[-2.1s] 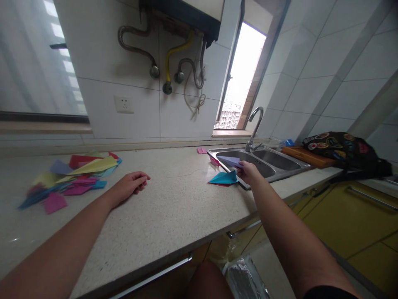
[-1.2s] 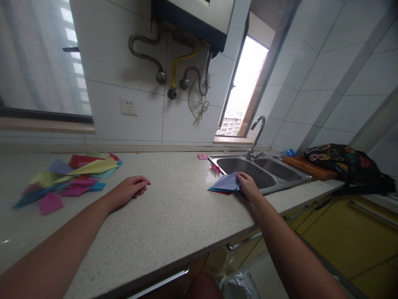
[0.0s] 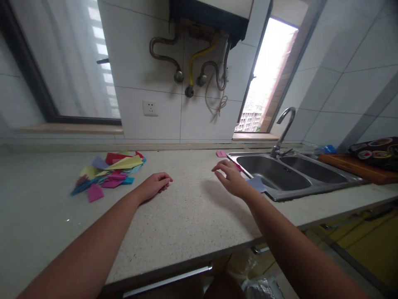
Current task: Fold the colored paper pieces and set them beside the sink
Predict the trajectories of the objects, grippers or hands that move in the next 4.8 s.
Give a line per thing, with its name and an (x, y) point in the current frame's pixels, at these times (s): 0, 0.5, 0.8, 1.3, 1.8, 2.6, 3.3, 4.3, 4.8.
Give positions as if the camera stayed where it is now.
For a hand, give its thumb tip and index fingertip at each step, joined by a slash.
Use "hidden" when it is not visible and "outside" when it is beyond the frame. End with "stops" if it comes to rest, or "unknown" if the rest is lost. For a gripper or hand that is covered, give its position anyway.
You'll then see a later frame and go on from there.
small magenta origami piece: (117, 177) (117, 177) (117, 177) (117, 177) (117, 176) (118, 175) (122, 177) (168, 175) (168, 166)
left hand: (171, 180)/(172, 183) (166, 176)/(167, 179) (167, 177)/(168, 179) (166, 178)/(168, 180) (153, 169)/(157, 169) (122, 178)/(124, 170) (126, 178)/(129, 174) (170, 180)/(177, 170) (168, 174)/(166, 162)
right hand: (217, 173)/(213, 173) (166, 175)/(161, 172) (171, 180)/(167, 174) (171, 183)/(168, 178) (173, 184)/(169, 179) (172, 183)/(169, 180) (173, 183)/(169, 180) (170, 173)/(168, 174) (172, 167)/(172, 165)

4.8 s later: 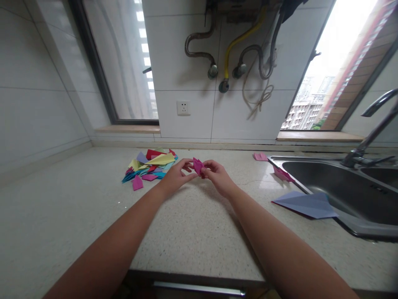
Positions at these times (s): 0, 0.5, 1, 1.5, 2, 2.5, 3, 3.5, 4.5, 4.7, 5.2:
left hand: (197, 175)/(196, 163) (196, 174)/(197, 172) (197, 174)/(198, 174) (196, 173)/(197, 173) (192, 174)/(195, 174) (192, 174)/(194, 175) (193, 172)/(193, 172) (193, 173)/(193, 174) (193, 174)/(193, 174) (195, 176)/(193, 171) (193, 171)/(192, 171)
right hand: (202, 169)/(202, 167) (199, 173)/(199, 171) (200, 172)/(199, 174) (199, 172)/(198, 172) (197, 172)/(196, 173) (198, 171)/(196, 174) (200, 169)/(198, 169) (198, 173)/(197, 171) (196, 172)/(197, 173) (198, 169)/(199, 171) (201, 168)/(200, 167)

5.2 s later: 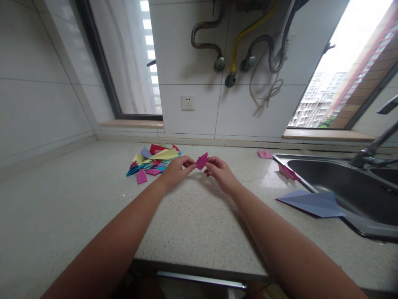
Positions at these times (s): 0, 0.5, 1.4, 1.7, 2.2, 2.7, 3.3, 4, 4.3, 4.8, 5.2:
small magenta origami piece: (202, 161) (200, 161) (198, 165) (197, 168) (196, 167) (198, 172) (197, 174) (196, 166) (194, 169) (194, 170) (195, 173)
left hand: (197, 166)/(196, 166) (198, 167)/(198, 163) (198, 164)/(197, 168) (199, 166)/(199, 167) (200, 167)/(199, 166) (199, 173)/(197, 174) (197, 171)/(196, 172) (197, 170)/(199, 167) (193, 172)/(196, 171) (188, 172)/(196, 173) (193, 175)/(196, 175)
right hand: (206, 164)/(205, 162) (200, 168)/(201, 169) (201, 167)/(204, 166) (201, 167)/(202, 170) (200, 169)/(201, 170) (201, 171)/(202, 174) (199, 175)/(201, 176) (201, 171)/(201, 170) (202, 172)/(200, 172) (202, 172)/(200, 174) (200, 176)/(200, 177)

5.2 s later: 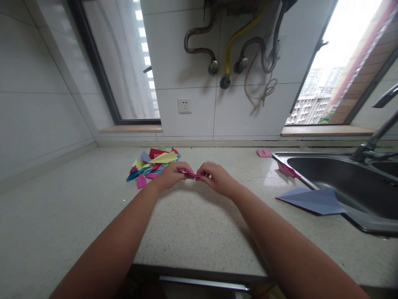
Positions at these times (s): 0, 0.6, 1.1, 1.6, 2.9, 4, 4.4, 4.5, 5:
small magenta origami piece: (193, 175) (195, 166) (197, 164) (198, 171) (200, 169) (250, 153) (251, 153) (251, 154) (256, 153)
left hand: (191, 177)/(193, 177) (191, 166)/(192, 169) (195, 169)/(195, 171) (196, 174)/(196, 176) (200, 171)/(199, 174) (249, 152)/(247, 154) (251, 156)/(252, 154) (253, 155)/(253, 155) (257, 155)/(257, 155)
right hand: (197, 178)/(198, 179) (201, 169)/(199, 173) (199, 170)/(198, 175) (203, 166)/(201, 170) (245, 165)/(241, 164) (256, 160)/(251, 161) stops

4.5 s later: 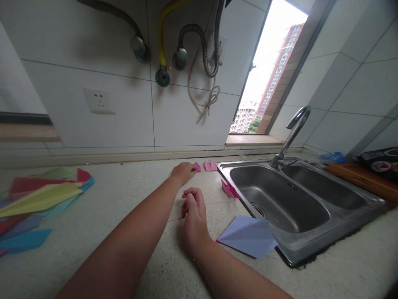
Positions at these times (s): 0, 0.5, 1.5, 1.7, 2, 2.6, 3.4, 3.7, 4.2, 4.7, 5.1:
yellow paper airplane: (44, 198) (44, 198) (44, 198) (44, 198) (44, 198) (44, 198) (44, 198) (44, 198) (44, 198) (44, 198) (55, 194)
left hand: (197, 172)/(197, 170) (201, 172)/(201, 170) (201, 172)/(203, 172) (201, 172)/(203, 171) (198, 172)/(200, 168) (186, 192)/(187, 188) outside/(101, 287) outside/(94, 294) outside/(90, 297) outside/(25, 215) (8, 215)/(30, 204)
right hand: (190, 194)/(184, 195) (189, 193)/(183, 195) (184, 195)/(179, 198) (184, 195)/(179, 198) (184, 195)/(179, 197) (185, 196)/(180, 196) (155, 218)/(157, 219) (152, 218)/(156, 217) (151, 209)/(159, 209) (152, 208)/(160, 207) (153, 206)/(161, 206)

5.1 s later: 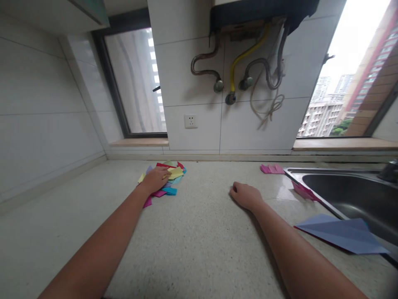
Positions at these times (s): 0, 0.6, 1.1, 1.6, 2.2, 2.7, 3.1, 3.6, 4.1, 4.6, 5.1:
yellow paper airplane: (175, 174) (181, 169) (208, 174) (211, 181) (209, 180) (203, 183) (203, 184) (204, 183) (205, 181) (203, 184) (203, 183)
left hand: (169, 177)/(172, 175) (175, 177)/(177, 174) (200, 188)/(200, 183) (203, 194)/(203, 192) (203, 195)/(203, 193) (205, 197)/(207, 192) (206, 199)/(208, 195) (204, 196)/(205, 192) (202, 192)/(203, 190) (205, 196)/(208, 194) (204, 195)/(206, 197)
right hand: (232, 189)/(235, 192) (232, 190)/(235, 193) (228, 191)/(230, 193) (205, 197)/(206, 198) (206, 195)/(207, 201) (206, 195)/(206, 196) (205, 199)/(204, 197) (207, 196)/(206, 195) (209, 192)/(208, 192) (207, 197)/(205, 196) (209, 191)/(209, 195)

